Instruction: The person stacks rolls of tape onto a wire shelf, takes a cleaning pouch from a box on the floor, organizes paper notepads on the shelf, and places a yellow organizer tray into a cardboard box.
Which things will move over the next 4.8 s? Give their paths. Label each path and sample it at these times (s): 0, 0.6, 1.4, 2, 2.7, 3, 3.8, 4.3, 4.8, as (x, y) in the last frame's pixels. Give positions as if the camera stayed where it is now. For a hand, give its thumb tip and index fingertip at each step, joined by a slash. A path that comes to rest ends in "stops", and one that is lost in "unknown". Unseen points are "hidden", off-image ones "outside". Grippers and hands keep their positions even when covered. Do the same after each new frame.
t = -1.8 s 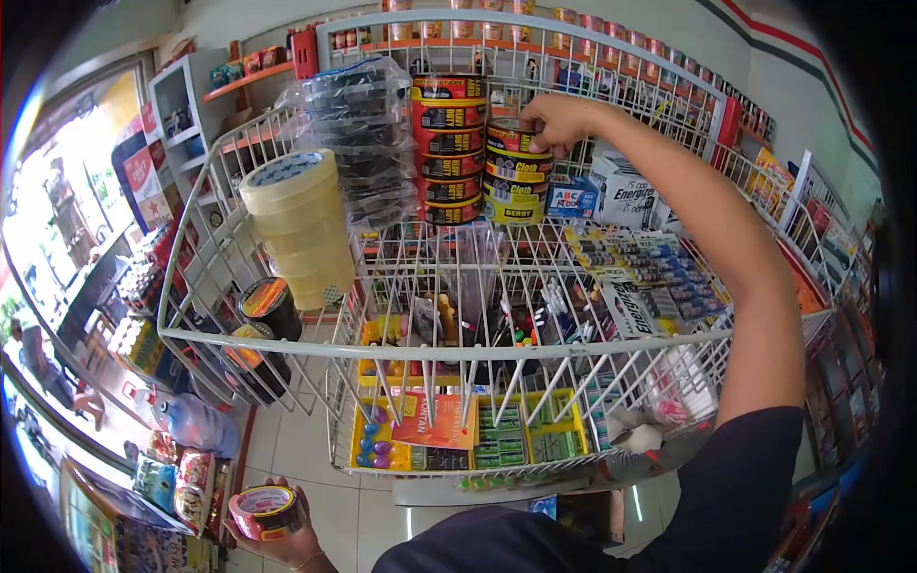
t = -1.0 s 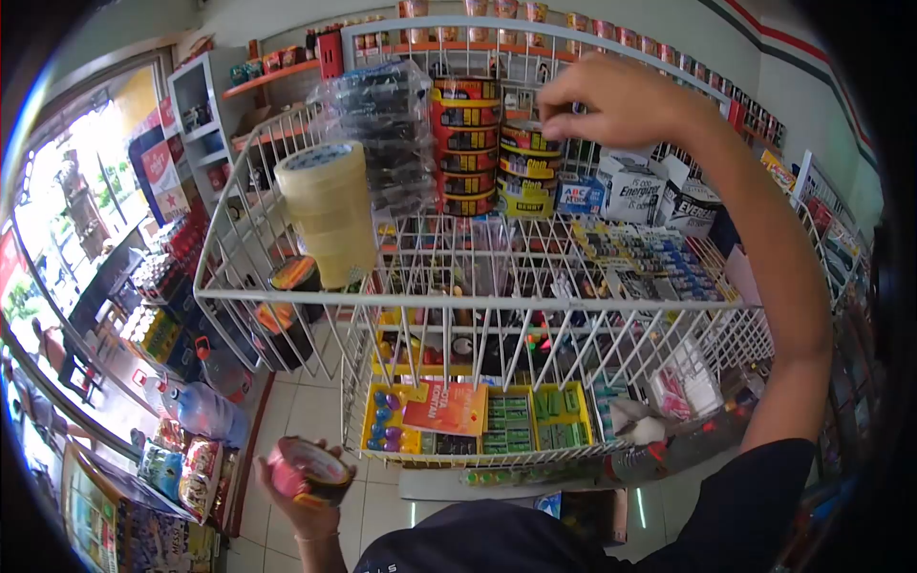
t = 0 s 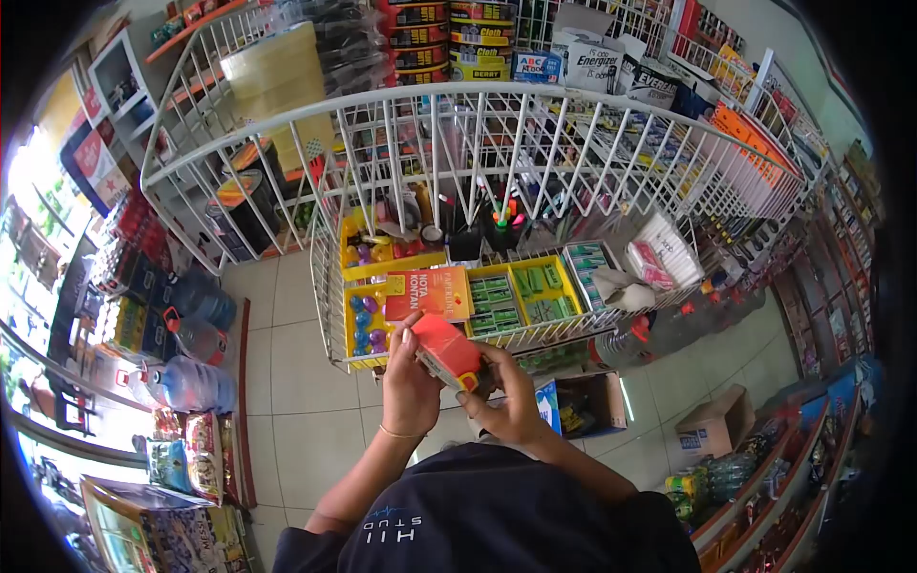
red and black duct tape roll: (447, 352) (478, 365) (484, 366) (490, 366) hidden outside outside outside outside
left hand: (407, 334)/(420, 315) (450, 393)/(432, 346) (471, 406)/(457, 355) (442, 495)/(405, 384) unknown
right hand: (461, 399)/(473, 345) (505, 378)/(492, 355) (499, 384)/(478, 383) (527, 412)/(504, 357) unknown

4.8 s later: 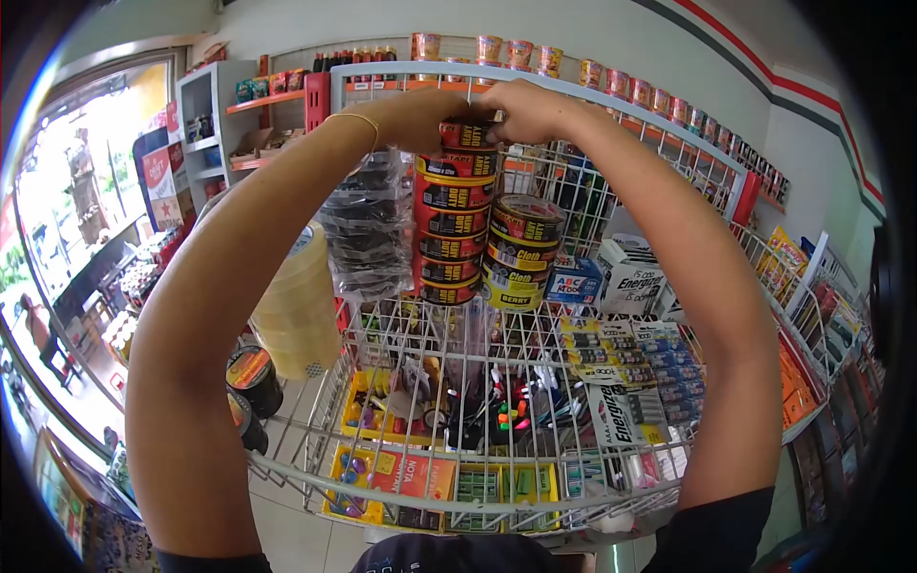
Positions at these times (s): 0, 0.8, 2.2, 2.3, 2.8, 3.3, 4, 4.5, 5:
red and black duct tape roll: (463, 135) (463, 134) (447, 324) (447, 327) (449, 332) (456, 314) (446, 333) stops
red and black duct tape roll: (457, 163) (457, 163) (448, 349) stops
red and black duct tape roll: (456, 193) (456, 193) (456, 193) (456, 193) (456, 193) (453, 184) (463, 234) (441, 287) (443, 296)
left hand: (435, 154)/(472, 119) (434, 172)/(482, 73) (424, 349)/(476, 270) (427, 352)/(474, 273) (431, 355)/(479, 290) (425, 348)/(461, 311) (371, 193)/(395, 170) (379, 263)/(422, 244) (420, 309)/(427, 280)
right hand: (493, 139)/(470, 123) (480, 169)/(458, 139) (474, 347)/(448, 317) (483, 346)/(460, 325) (472, 349)/(456, 332) (482, 191)/(473, 167) (487, 256)/(494, 230) (467, 313)/(477, 284) (475, 314)/(465, 286)

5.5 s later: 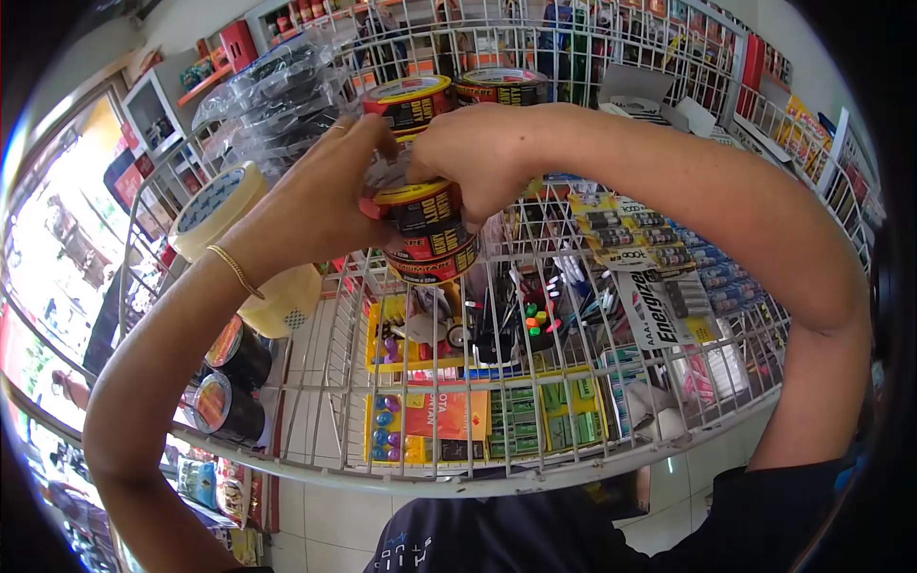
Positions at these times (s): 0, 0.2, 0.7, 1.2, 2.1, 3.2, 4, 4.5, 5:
red and black duct tape roll: (413, 198) (412, 194) (417, 185) (419, 188) (424, 188) (421, 184) stops
left hand: (391, 233)/(396, 144) (382, 245)/(376, 139) (374, 231)/(356, 166) (394, 174)/(403, 207) (392, 165)/(393, 180) (378, 162)/(372, 182) (386, 162)/(373, 180) (389, 127)/(340, 197) (48, 198)/(95, 168)
right hand: (477, 223)/(446, 201) (479, 215)/(444, 192) (516, 128)/(492, 116) (495, 232)/(473, 215) (472, 259)/(467, 230) (454, 139)/(450, 146) (467, 245)/(454, 213) (515, 196)/(513, 189) (436, 11)/(465, 1)

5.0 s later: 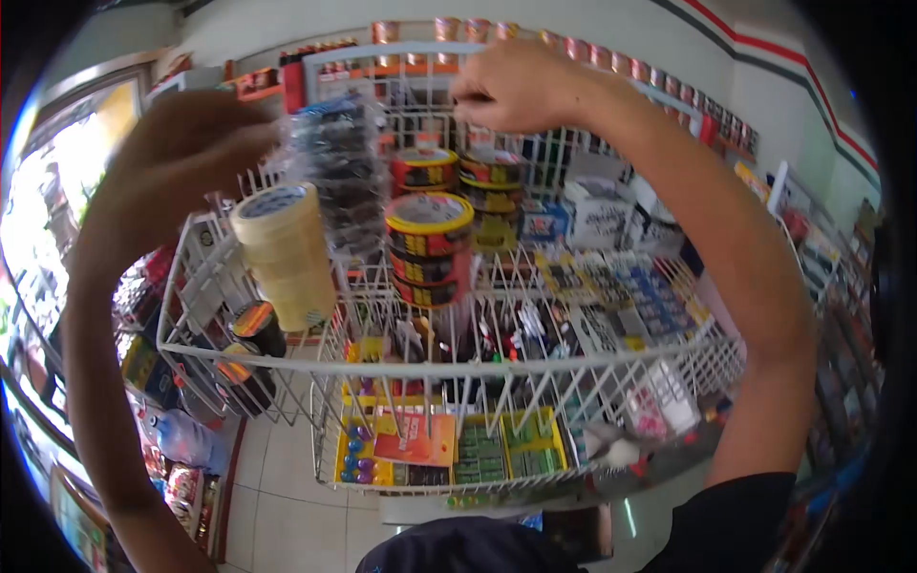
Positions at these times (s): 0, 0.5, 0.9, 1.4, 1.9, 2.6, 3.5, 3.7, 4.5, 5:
blue cleaner refill pouch: hidden hidden hidden hidden hidden hidden hidden (589, 517) (601, 526) (654, 524)
left hand: (262, 123)/(260, 130) (263, 504)/(279, 479) (398, 521)/(406, 515) (477, 539)/(481, 538) (571, 556)/(566, 559) (584, 541)/(577, 545) (568, 528)/(564, 530) (578, 520)/(573, 522) (583, 500)/(586, 514) (626, 494)/(634, 502)
right hand: (474, 116)/(489, 112) (764, 294)/(754, 275) (593, 566)/(589, 569) outside outside (582, 535)/(578, 538) (564, 528)/(564, 529) (580, 524)/(578, 526) (626, 531)/(621, 527) (674, 547)/(671, 536)

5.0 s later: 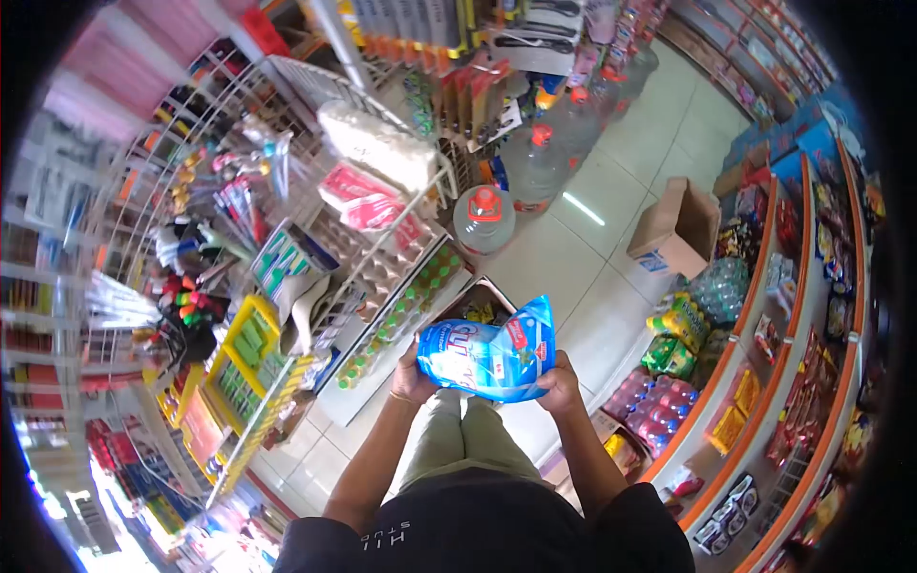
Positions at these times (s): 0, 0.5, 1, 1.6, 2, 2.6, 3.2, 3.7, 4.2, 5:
blue cleaner refill pouch: (487, 355) (407, 454) (306, 550) (276, 565) outside outside (318, 565) (326, 565) (367, 510) hidden
left hand: (411, 332)/(443, 325) (356, 414)/(380, 415) (275, 527)/(283, 526) (276, 549)/(279, 552) outside/(251, 564) (260, 571)/(264, 556) (308, 559)/(318, 556) (316, 561)/(321, 555) (359, 512)/(356, 504) (347, 400)/(341, 399)
right hand: (546, 383)/(526, 369) (450, 504)/(433, 492) (299, 557)/(311, 549) outside/(252, 571) outside (239, 572)/(234, 567) (313, 551)/(312, 551) (324, 554)/(321, 548) (384, 512)/(389, 508) (472, 366)/(474, 363)

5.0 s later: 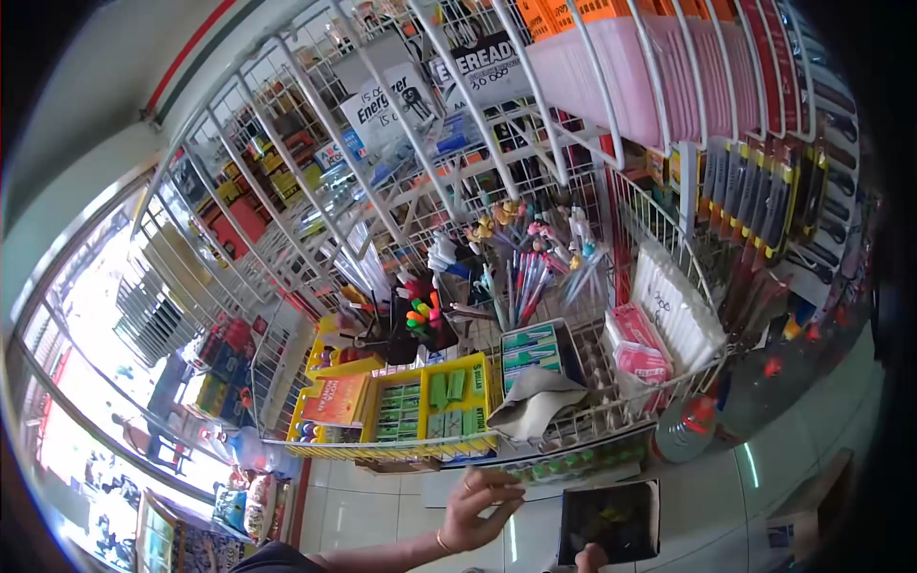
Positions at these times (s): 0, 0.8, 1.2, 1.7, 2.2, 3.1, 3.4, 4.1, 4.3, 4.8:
grey wiping cloth: (534, 403) (552, 413) (559, 486) (406, 511) (409, 391) (442, 394) stops
stack of orange notepads: (335, 400) (335, 400) (335, 400) (335, 400) (336, 401) (352, 400) (349, 394) (307, 399) (317, 409) (304, 439)
left hand: (518, 499)/(518, 494) (512, 418)/(508, 415) outside/(475, 561) (319, 504)/(325, 480) (318, 389)/(321, 373) (350, 390)/(357, 375) (344, 378)/(348, 378) (264, 371)/(289, 367) (254, 396)/(284, 398) (267, 437)/(294, 431)
right hand: (584, 548)/(586, 546) (617, 519)/(605, 524) (557, 514)/(527, 494) (361, 492)/(374, 482) (298, 393)/(299, 388) (328, 400)/(335, 404) (322, 392)/(335, 394) (293, 405)/(310, 393) (290, 422)/(315, 404) (253, 469)/(273, 444)

